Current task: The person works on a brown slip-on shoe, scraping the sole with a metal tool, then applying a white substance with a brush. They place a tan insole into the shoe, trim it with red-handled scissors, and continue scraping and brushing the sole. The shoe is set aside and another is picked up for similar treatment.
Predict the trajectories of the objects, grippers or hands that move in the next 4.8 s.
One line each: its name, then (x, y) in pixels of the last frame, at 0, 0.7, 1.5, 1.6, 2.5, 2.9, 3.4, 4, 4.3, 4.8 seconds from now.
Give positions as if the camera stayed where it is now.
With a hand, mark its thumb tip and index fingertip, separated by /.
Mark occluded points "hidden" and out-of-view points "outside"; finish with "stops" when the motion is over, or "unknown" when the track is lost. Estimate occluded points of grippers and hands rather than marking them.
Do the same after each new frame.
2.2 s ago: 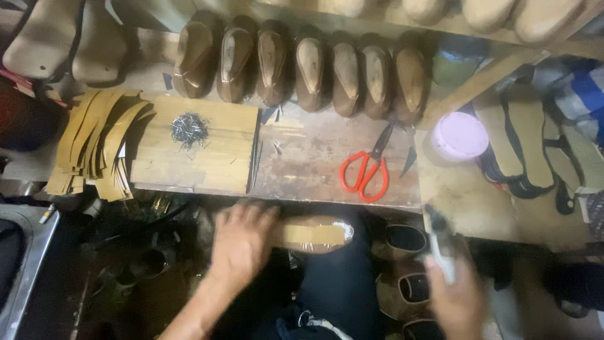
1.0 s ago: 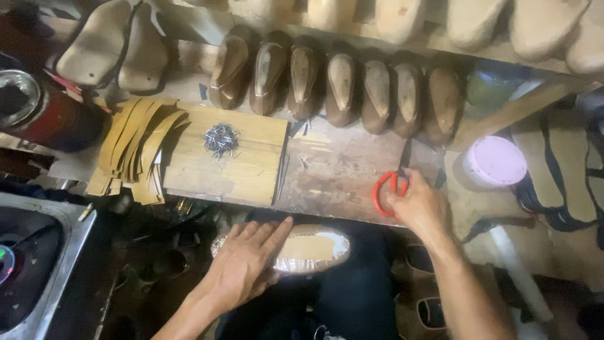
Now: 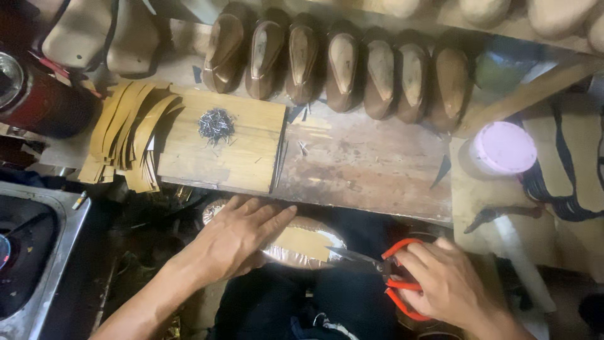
red-handled scissors: (385, 270) (376, 278) (395, 187) (393, 182) (393, 183) (393, 183) (393, 183) (390, 185) (392, 190) (358, 272)
brown shoe on a last with tan sole: (277, 238) (283, 247) (306, 267) (307, 268) (321, 257) (315, 260) (322, 267) (320, 281) (309, 249) (250, 196)
left hand: (255, 256)/(292, 204) (257, 260)/(302, 215) (296, 307)/(317, 239) (295, 307)/(317, 241) (280, 281)/(281, 223) (284, 279)/(280, 229) (287, 280)/(292, 251) (334, 309)/(355, 271) (318, 239)/(304, 198) (241, 193)/(210, 173)
right hand: (403, 286)/(397, 257) (394, 298)/(389, 269) (395, 207)/(406, 187) (392, 206)/(400, 186) (386, 271)/(378, 254) (372, 284)/(366, 256) (361, 284)/(366, 264) (400, 207)/(403, 187) (408, 221)/(411, 195) (350, 294)/(363, 258)

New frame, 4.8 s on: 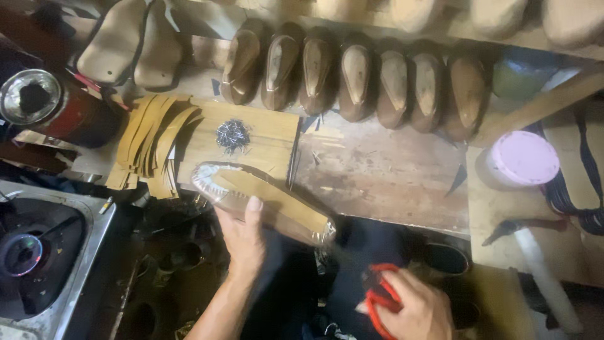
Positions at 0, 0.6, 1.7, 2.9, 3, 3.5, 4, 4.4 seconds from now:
red-handled scissors: (373, 283) (368, 283) (357, 285) (348, 291) (353, 290) (410, 199) (403, 175) (403, 175)
brown shoe on a last with tan sole: (264, 203) (269, 214) (271, 226) (290, 247) (291, 249) (294, 269) (341, 288) (352, 261)
left hand: (256, 200)/(227, 180) (268, 219)/(237, 196) (268, 227)/(242, 201) (280, 238)/(270, 207) (274, 237)/(267, 208) (280, 247)/(292, 213) (333, 307)/(345, 279) (303, 284)/(326, 260)
right hand: (365, 306)/(378, 268) (359, 307)/(380, 267) (354, 309)/(366, 271) (339, 317)/(355, 289) (348, 309)/(360, 283) (405, 217)/(425, 211) (362, 267)/(356, 251) (417, 237)/(408, 201)

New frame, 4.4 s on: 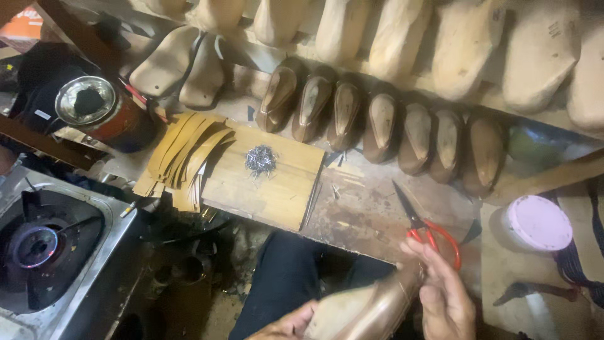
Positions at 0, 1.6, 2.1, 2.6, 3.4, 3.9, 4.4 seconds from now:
brown shoe on a last with tan sole: (363, 307) (246, 82) stops
wooden shoe last: (203, 76) (203, 76) (206, 77) (204, 83) (306, 264) (59, 179) outside
left hand: (311, 323)/(333, 300) (258, 73)/(242, 60) (226, 84)/(202, 75) (198, 84)/(207, 78) (283, 301)/(277, 285) (64, 234)/(44, 237) outside

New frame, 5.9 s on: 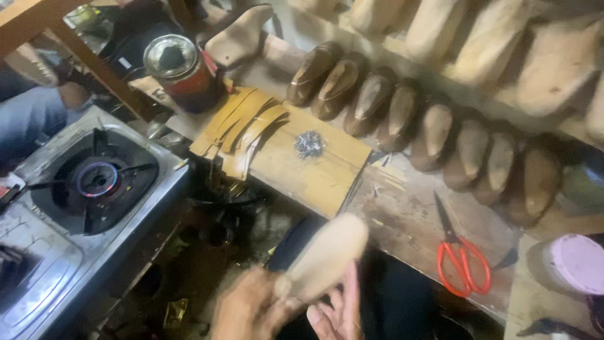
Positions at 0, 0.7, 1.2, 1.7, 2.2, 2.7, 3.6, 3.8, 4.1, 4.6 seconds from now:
wooden shoe last: (323, 260) (352, 284) (364, 336) stops
brown shoe upper with white lining: hidden hidden outside (313, 257) (342, 309) (340, 322) (349, 323) (347, 318) stops
left hand: (287, 303)/(279, 281) (325, 264)/(320, 253) (11, 45)/outside (310, 296)/(305, 280) (304, 296)/(300, 270) (298, 285)/(304, 280) (300, 286)/(304, 286) (303, 283)/(303, 285) (306, 286)/(306, 285) (306, 282)/(301, 285)
right hand: (317, 307)/(349, 266) (376, 301)/(372, 269) (370, 300)/(364, 268) (338, 334)/(355, 303) outside/(397, 327) outside outside outside outside outside

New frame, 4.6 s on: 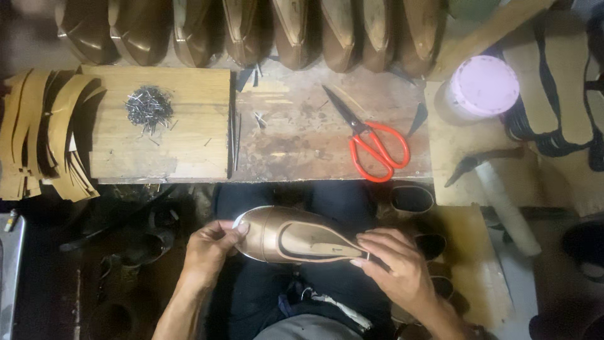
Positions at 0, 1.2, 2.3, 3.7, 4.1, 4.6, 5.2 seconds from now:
wooden shoe last: (311, 242) (313, 255) (312, 276) (305, 240) (269, 286) (271, 272) (291, 281)
brown shoe upper with white lining: (294, 237) (297, 245) (298, 262) (298, 259) (271, 278) (274, 267) (296, 278)
metal pliers with white-wrapped handle: (332, 304) (332, 304) (332, 304) (332, 304) (332, 304) (342, 297) (398, 292)
left hand: (245, 228)/(244, 232) (228, 247)/(230, 248) (228, 260)/(228, 260) (252, 283)/(248, 252) (264, 270)/(274, 243) (267, 245)/(270, 227) (300, 275)/(292, 248)
right hand: (356, 263)/(362, 239) (368, 276)/(369, 239) (380, 320)/(372, 282) (303, 282)/(304, 259) (277, 268)/(277, 244) (342, 309)/(348, 283) (396, 307)/(387, 272)

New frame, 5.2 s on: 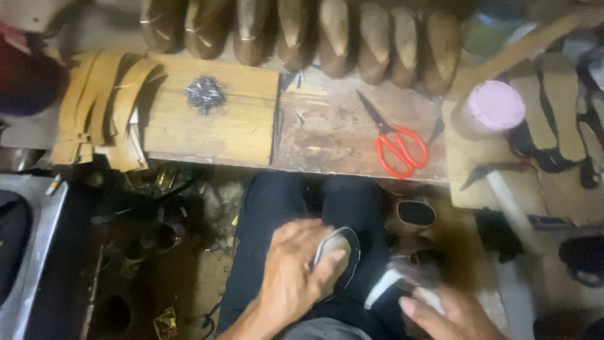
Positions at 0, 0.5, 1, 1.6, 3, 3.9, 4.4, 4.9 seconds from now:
wooden shoe last: (330, 260) hidden hidden hidden (330, 270) (315, 277) (311, 265) (299, 229)
brown shoe upper with white lining: (332, 260) (374, 294) (388, 309) (359, 253) (331, 267) (315, 270) (312, 258) (297, 225)
metal pliers with white-wrapped handle: (415, 288) (417, 318) (449, 331) (392, 271) (364, 265) (337, 252) (335, 253) hidden
left hand: (337, 256)/(329, 232) (372, 308)/(373, 273) (385, 318)/(387, 283) (354, 269)/(357, 234) (340, 236)/(345, 232) (310, 252)/(323, 216) (303, 242)/(315, 208) (281, 208)/(280, 174)
right hand: (412, 305)/(401, 272) outside/(409, 330) (442, 338)/outside (380, 280)/(390, 285) (354, 273)/(369, 282) (327, 252)/(330, 245) (339, 267)/(337, 248) (334, 238)/(333, 223)

